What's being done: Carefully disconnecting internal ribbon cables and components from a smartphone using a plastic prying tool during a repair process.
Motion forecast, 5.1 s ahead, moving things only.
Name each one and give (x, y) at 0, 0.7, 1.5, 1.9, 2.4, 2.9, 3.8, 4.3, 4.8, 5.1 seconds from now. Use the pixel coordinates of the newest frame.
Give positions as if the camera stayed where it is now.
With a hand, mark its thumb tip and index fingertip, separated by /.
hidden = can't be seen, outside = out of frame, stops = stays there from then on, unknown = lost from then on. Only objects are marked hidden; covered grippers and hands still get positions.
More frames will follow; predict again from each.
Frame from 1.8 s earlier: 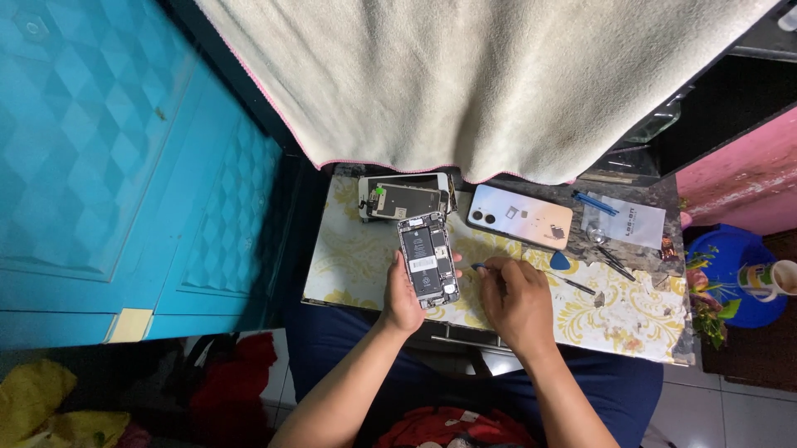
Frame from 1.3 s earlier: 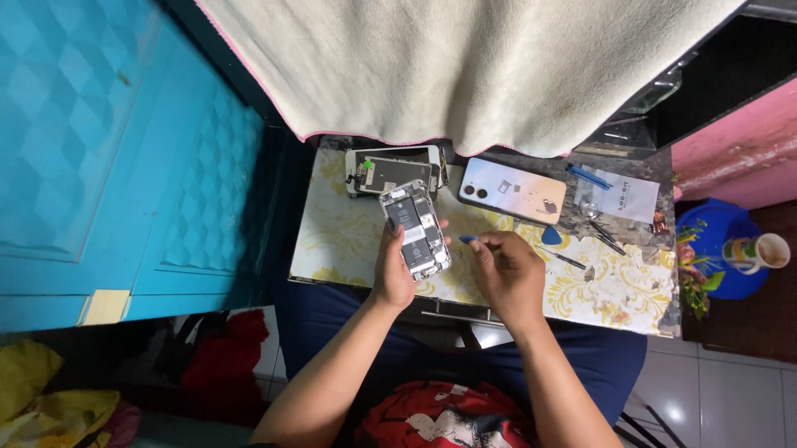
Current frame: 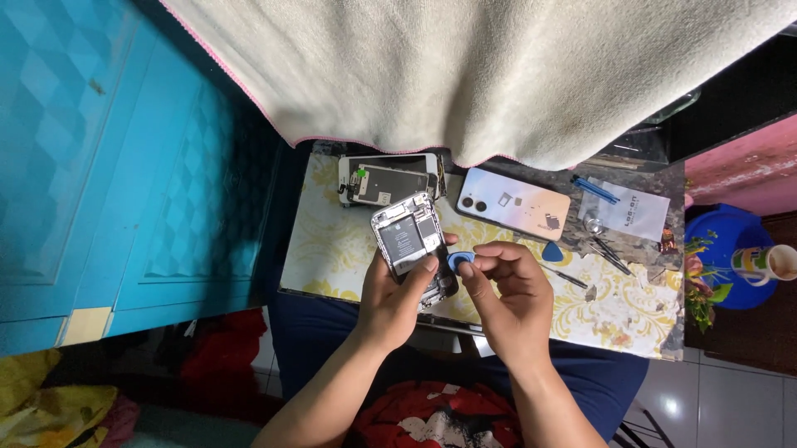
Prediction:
opened smartphone body with exposed battery: (413, 249) (428, 257) (433, 269) (425, 267) (441, 266) (441, 273) (442, 273) (439, 273) (437, 274) (444, 274)
blue plastic prying pick: (460, 260) (453, 231) (456, 238) (467, 244) hidden hidden hidden hidden hidden hidden
left hand: (434, 260)/(436, 233) (443, 272)/(445, 246) (444, 282)/(447, 252) (428, 262)/(428, 244) (431, 246)/(422, 213) (430, 250)/(429, 224) (431, 244)/(429, 230) (426, 239)/(426, 239) (419, 242)/(425, 238) (424, 241)/(434, 221)
right hand: (465, 268)/(479, 250) (458, 231)/(467, 223) (467, 240)/(467, 233) (484, 247)/(466, 245) (468, 269)/(464, 277) (463, 273)/(461, 282) (465, 273)/(463, 285) (460, 277)/(459, 285) (462, 277)/(458, 283) (465, 273)/(464, 282)

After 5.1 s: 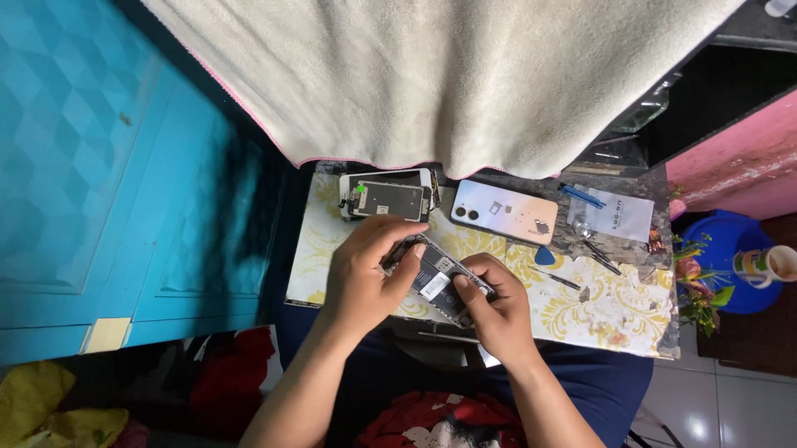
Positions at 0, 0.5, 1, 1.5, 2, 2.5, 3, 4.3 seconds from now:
opened smartphone body with exposed battery: (438, 277) (448, 278) (442, 263) (420, 267) (425, 266) (419, 265) (413, 261) (423, 264)
blue plastic prying pick: hidden hidden hidden (483, 260) (462, 286) (458, 290) (474, 277) (464, 269)
left hand: (417, 246)/(425, 226) (427, 235)/(431, 235) (384, 252)/(397, 252) (417, 252)/(434, 240) (393, 256)/(433, 227) (375, 260)/(429, 225) (438, 280)/(422, 223) (447, 289)/(428, 228)
right hand: (459, 277)/(459, 286) (466, 273)/(465, 284) (481, 264)/(470, 276) (474, 278)/(481, 259) (470, 286)/(467, 284) (468, 288)/(461, 291) (479, 283)/(482, 272) (469, 271)/(474, 267)

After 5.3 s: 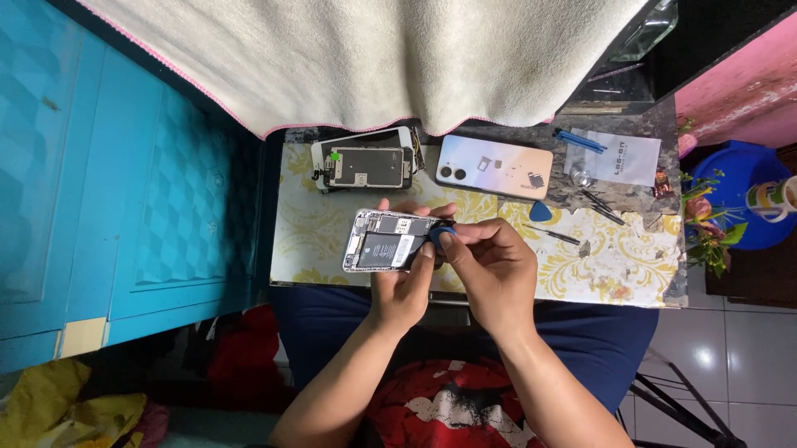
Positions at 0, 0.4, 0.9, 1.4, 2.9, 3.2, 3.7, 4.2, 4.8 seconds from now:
opened smartphone body with exposed battery: (396, 243) (396, 244) (395, 243) (396, 243) (389, 238) (392, 239) (389, 238) (391, 244) (378, 261)
blue plastic prying pick: (441, 234) (438, 235) (431, 233) (434, 234) (455, 285) (457, 290) hidden hidden (430, 278)
left hand: (430, 247)/(384, 199) (432, 249)/(385, 201) (430, 246)/(399, 204) (433, 247)/(391, 202) (424, 255)/(395, 198) (421, 253)/(397, 201) (407, 252)/(397, 195) (399, 257)/(396, 197) (331, 241)/(385, 202)
right hand: (447, 238)/(455, 232) (444, 239)/(454, 233) (433, 231)/(439, 228) (439, 234)/(443, 230) (461, 274)/(429, 248) (462, 283)/(426, 253) (455, 296)/(411, 259) (454, 298)/(420, 264) (437, 280)/(438, 269)

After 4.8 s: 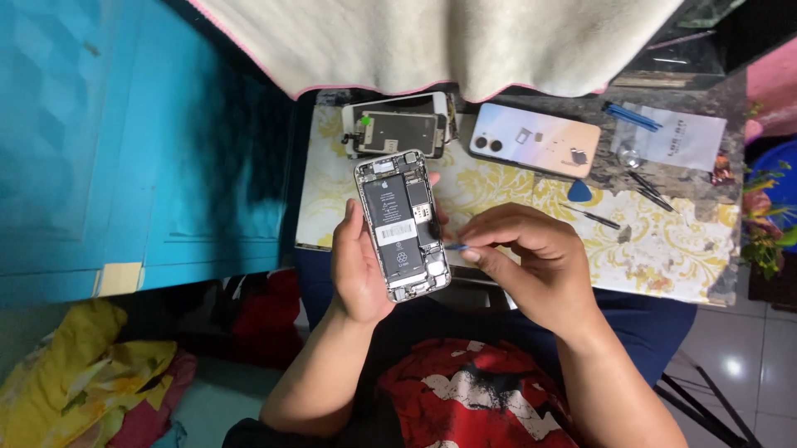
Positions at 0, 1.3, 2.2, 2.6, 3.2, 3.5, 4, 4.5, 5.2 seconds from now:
opened smartphone body with exposed battery: (402, 227) (380, 200) (374, 200) (380, 198) (352, 203) (364, 205) (412, 234) (406, 215) (409, 223)
blue plastic prying pick: (456, 246) (403, 212) (390, 210) (400, 212) (433, 187) (428, 181) (418, 171) (415, 202) (388, 223)
left hand: (356, 202)/(414, 166) (351, 156)/(412, 170) (343, 153)/(403, 171) (351, 153)/(413, 170) (349, 193)/(345, 163) (362, 197)/(361, 183) (368, 211)/(419, 207) (392, 223)/(407, 178) (375, 231)/(392, 180)
right hand: (463, 249)/(465, 238) (411, 211)/(407, 200) (399, 208)/(395, 202) (405, 213)/(403, 199) (441, 206)/(444, 197) (417, 200)/(419, 205) (420, 185)/(429, 176) (428, 215)/(422, 208) (394, 229)/(392, 236)

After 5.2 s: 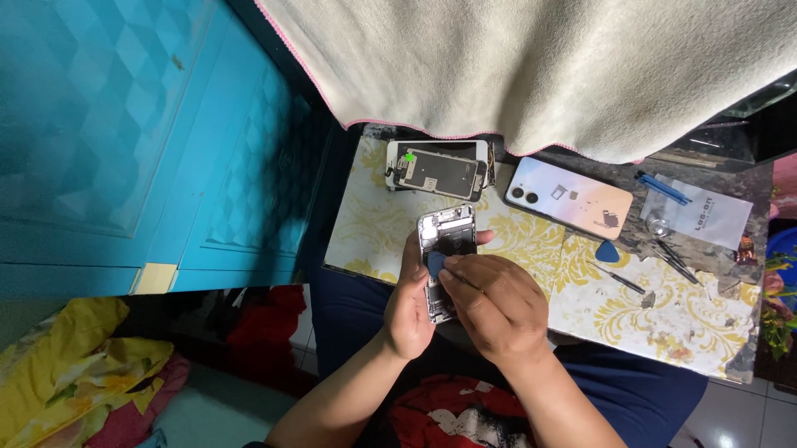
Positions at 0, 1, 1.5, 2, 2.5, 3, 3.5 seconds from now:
blue plastic prying pick: (436, 263) (432, 254) (434, 254) (444, 258) (453, 262) (489, 237) (479, 233)
left hand: (416, 267)/(437, 220) (424, 260)/(442, 231) (415, 260)/(439, 222) (438, 245)/(482, 252) (408, 241)/(435, 242) (394, 227)/(449, 222) (410, 228)/(467, 229)
right hand: (441, 270)/(438, 276) (437, 269)/(441, 277) (443, 274)/(439, 274) (442, 279)/(436, 273) (456, 274)/(464, 282) (496, 246)/(500, 247) (505, 250)/(492, 240)

